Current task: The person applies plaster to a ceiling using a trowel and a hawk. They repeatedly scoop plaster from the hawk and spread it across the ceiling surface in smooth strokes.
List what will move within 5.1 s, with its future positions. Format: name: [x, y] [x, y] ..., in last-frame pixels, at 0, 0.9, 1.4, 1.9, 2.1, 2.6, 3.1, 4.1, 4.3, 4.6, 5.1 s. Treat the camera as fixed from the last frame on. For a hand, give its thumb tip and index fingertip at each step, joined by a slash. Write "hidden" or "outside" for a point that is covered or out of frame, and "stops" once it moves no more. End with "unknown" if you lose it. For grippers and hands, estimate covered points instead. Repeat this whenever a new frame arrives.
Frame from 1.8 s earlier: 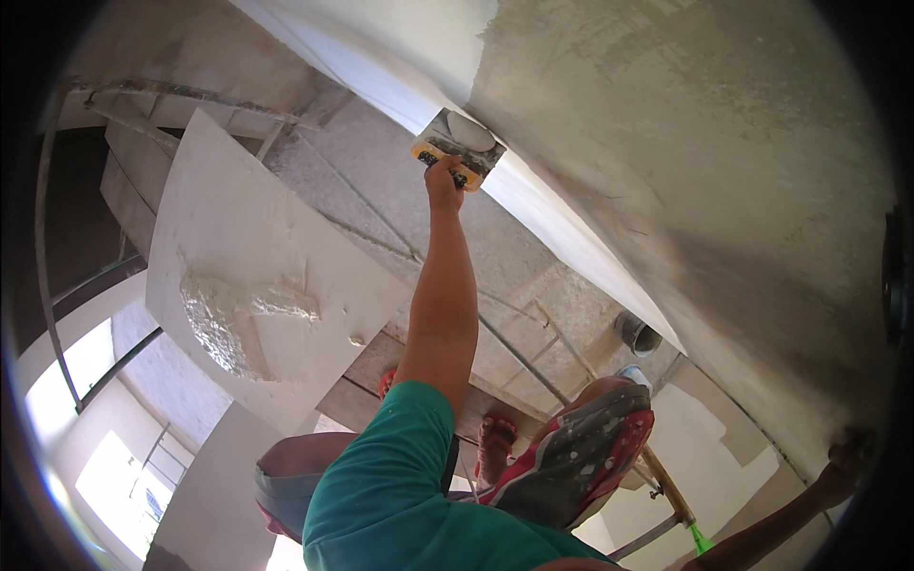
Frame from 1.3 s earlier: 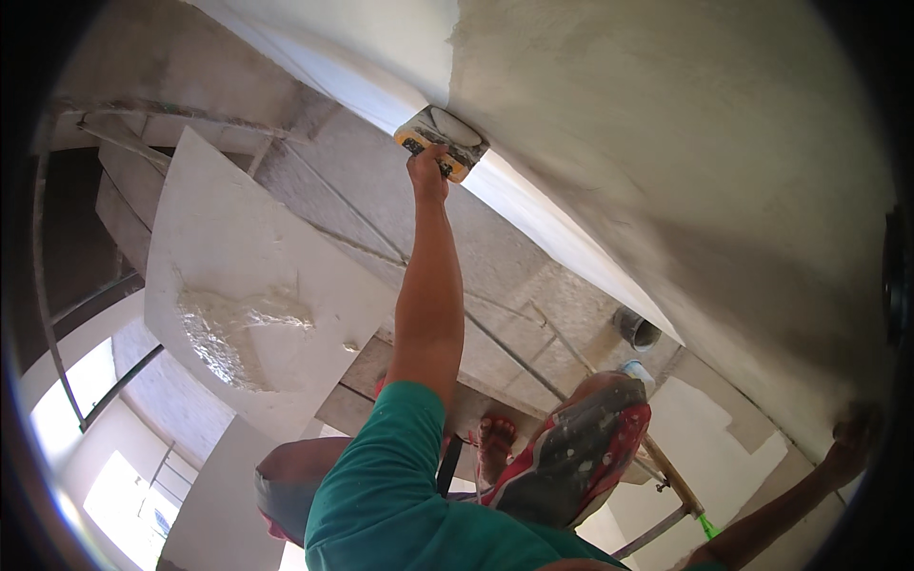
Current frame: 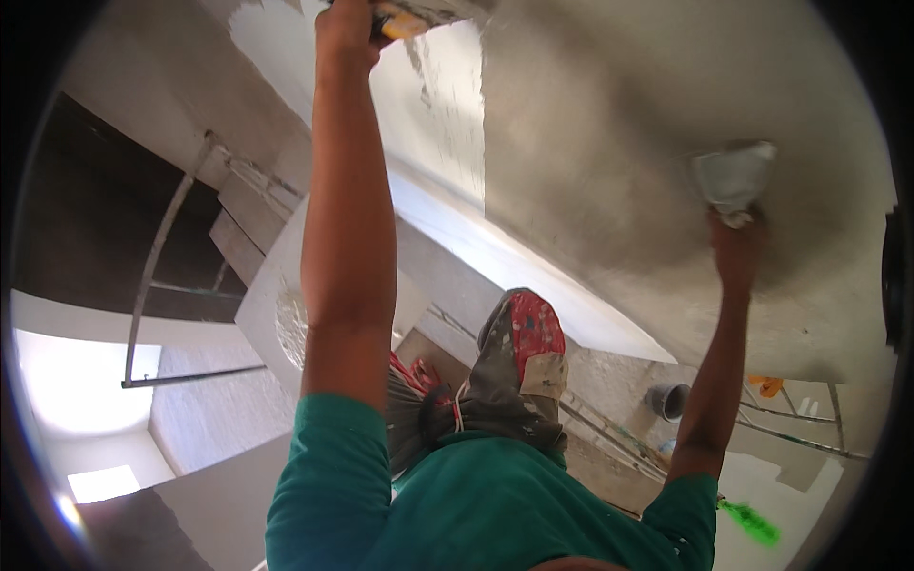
wide plaster trowel with yellow and black handle: [407, 14] [462, 223] [447, 153] [428, 61] [413, 186] [447, 222] [446, 202] [407, 162] [444, 234] [459, 221] [436, 126]
metal putty knife: [734, 180] [784, 218] [807, 240] [760, 184] [792, 208] hidden hidden [803, 241] [818, 274] [805, 252] [777, 214]
left hand: [378, 0]/[381, 6] [461, 223]/[461, 224] [443, 149]/[443, 148] [395, 17]/[406, 24] [407, 189]/[405, 185] [444, 223]/[444, 224] [442, 199]/[444, 199] [398, 163]/[397, 161] [441, 235]/[441, 236] [458, 221]/[459, 224] [436, 113]/[438, 120]

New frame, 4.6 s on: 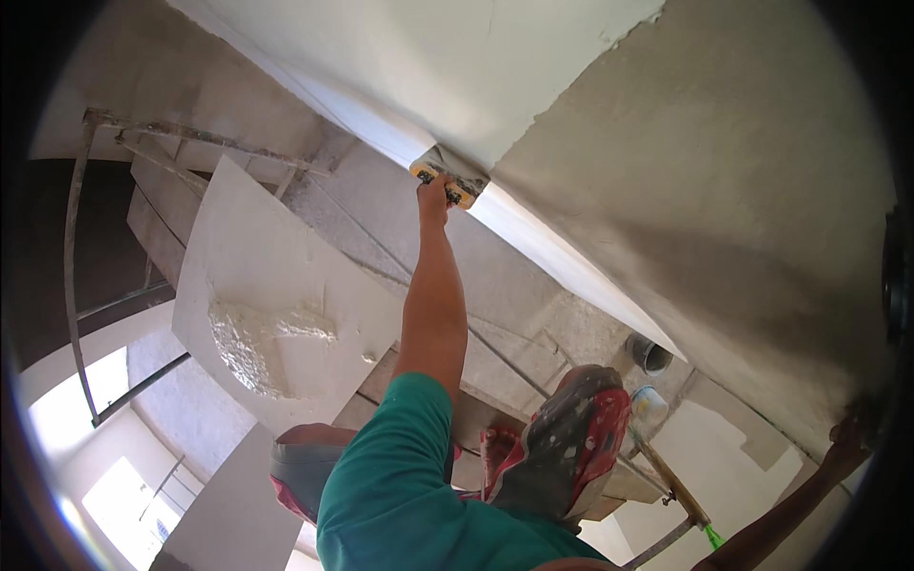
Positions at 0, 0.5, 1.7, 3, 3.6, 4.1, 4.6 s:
wide plaster trowel with yellow and black handle: [450, 176] [471, 29] [436, 169] [379, 164] [419, 144] outside [326, 69]
metal putty knife: [873, 387] [881, 361] hidden hidden hidden [879, 363] [878, 374]
left hand: [449, 176]/[449, 179] outside/[473, 13] [433, 167]/[434, 171] [379, 160]/[380, 161] [413, 140]/[415, 143] unknown
right hand: [854, 421]/[864, 409] [853, 372]/[863, 363] [861, 423]/[867, 410] [857, 389]/[864, 384] [856, 416]/[865, 405] [856, 373]/[870, 360] [857, 372]/[865, 369]

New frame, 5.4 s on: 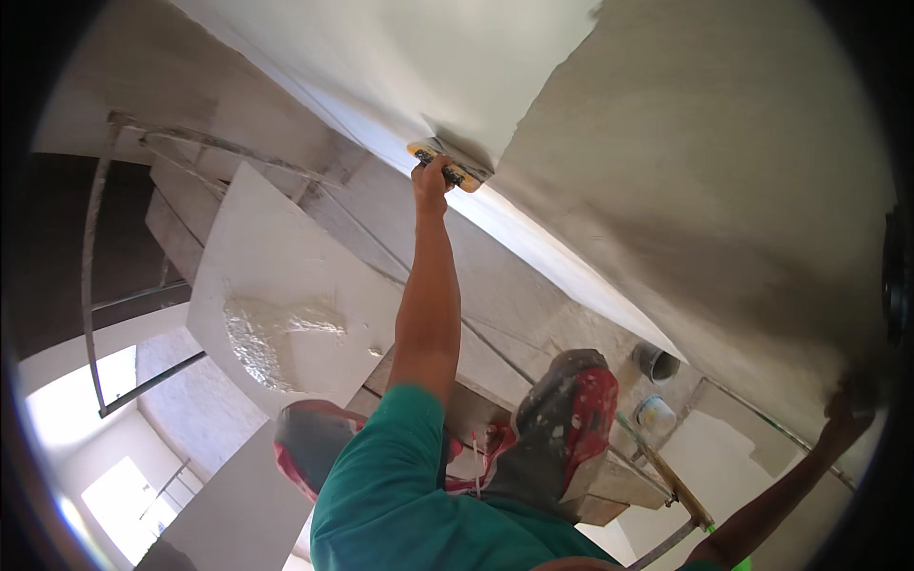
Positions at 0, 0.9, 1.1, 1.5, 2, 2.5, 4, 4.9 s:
wide plaster trowel with yellow and black handle: [451, 161] [408, 64] [419, 201] [455, 190] [464, 130] hidden outside [438, 203]
metal putty knife: [861, 400] [872, 347] [870, 373] [868, 368] [865, 362] [870, 301] [858, 333] [861, 400]
left hand: [446, 157]/[448, 161] [371, 42]/[376, 34] [416, 203]/[416, 205] [453, 187]/[451, 191] [464, 114]/[462, 122] unknown
right hand: [844, 384]/[856, 379] [845, 366]/[854, 362] [849, 364]/[859, 355] [850, 409]/[868, 397] [839, 364]/[858, 352] [845, 338]/[853, 323] [837, 359]/[867, 352] [844, 388]/[858, 377]

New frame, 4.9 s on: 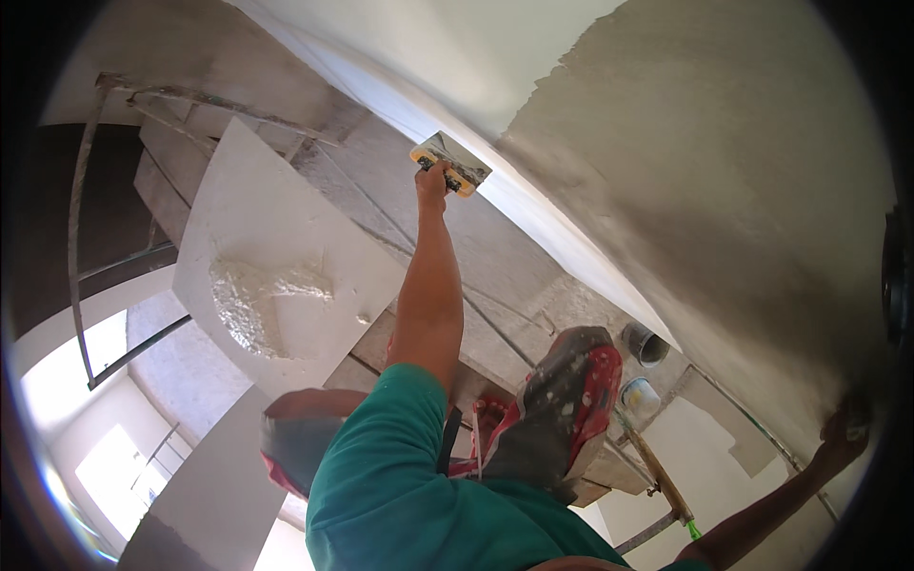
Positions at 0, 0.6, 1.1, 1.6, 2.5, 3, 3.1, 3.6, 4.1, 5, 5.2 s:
wide plaster trowel with yellow and black handle: [451, 163] [473, 120] [432, 129] [393, 139] [429, 66] [426, 103] [425, 110] [424, 139] [456, 130] hidden [39, 257]
metal putty knife: [858, 421] [862, 403] [876, 357] [874, 389] hidden [872, 351] [873, 359] [871, 395] [857, 432] [870, 317] [702, 289]
left hand: [446, 161]/[446, 163] [466, 113]/[467, 118] unknown
right hand: [844, 405]/[858, 397] [837, 389]/[854, 387] [851, 394]/[856, 383] [848, 381]/[863, 375] [843, 402]/[856, 394] [850, 383]/[860, 368] [852, 388]/[862, 376] [847, 384]/[864, 379] [839, 410]/[849, 403] [841, 358]/[847, 348] [693, 361]/[720, 337]

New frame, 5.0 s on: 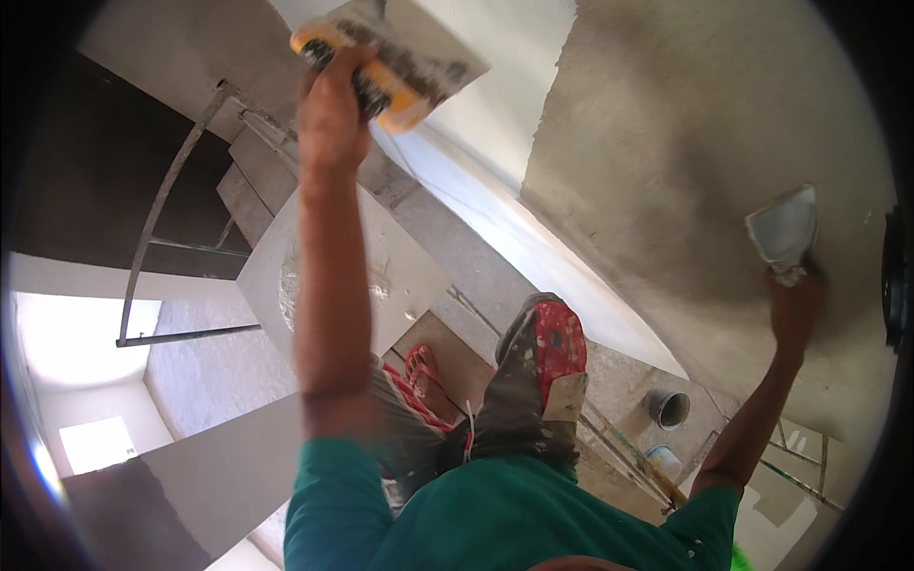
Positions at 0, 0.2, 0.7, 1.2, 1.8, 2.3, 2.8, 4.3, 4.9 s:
wide plaster trowel with yellow and black handle: [388, 63] [316, 135] [292, 210] [341, 209] [409, 179] [463, 179] [465, 155] [355, 288] [362, 307]
metal putty knife: [784, 233] [586, 223] [386, 206] [423, 186] [799, 260] [823, 323] [808, 331] [825, 281] [826, 265]
left hand: [363, 39]/[369, 46] [304, 136]/[307, 128] [296, 229]/[291, 213] [329, 233]/[334, 203] [410, 175]/[408, 182] [462, 176]/[461, 179] [463, 149]/[463, 152] [354, 297]/[355, 288] [355, 312]/[359, 299]
right hand: [765, 276]/[776, 272] [593, 268]/[614, 256] [407, 240]/[426, 246] [453, 228]/[461, 212] [792, 299]/[806, 282] [805, 332]/[824, 305] [797, 340]/[813, 314] [817, 304]/[833, 288] [824, 289]/[836, 271]

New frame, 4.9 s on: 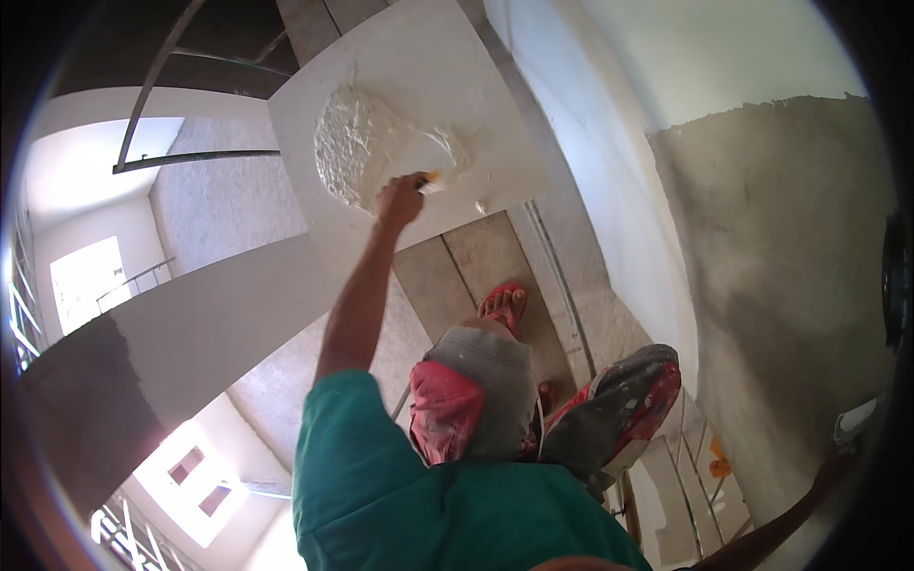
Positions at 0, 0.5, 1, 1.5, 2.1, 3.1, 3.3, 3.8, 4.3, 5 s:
wide plaster trowel with yellow and black handle: [420, 181] [386, 149] [430, 197] [400, 175] [399, 183] [419, 204] [421, 217] [440, 197] [358, 178] [399, 189]
metal putty knife: [854, 423] [859, 420] [864, 416] [866, 412] [873, 396] hidden hidden [861, 377] [483, 198] [491, 162]
left hand: [409, 185]/[418, 170] [391, 171]/[393, 152] [412, 209]/[415, 197] [397, 181]/[401, 168] [398, 203]/[397, 185] [408, 216]/[416, 200] [409, 229]/[414, 213] [432, 208]/[436, 193] [361, 205]/[346, 185] [392, 200]/[401, 177]

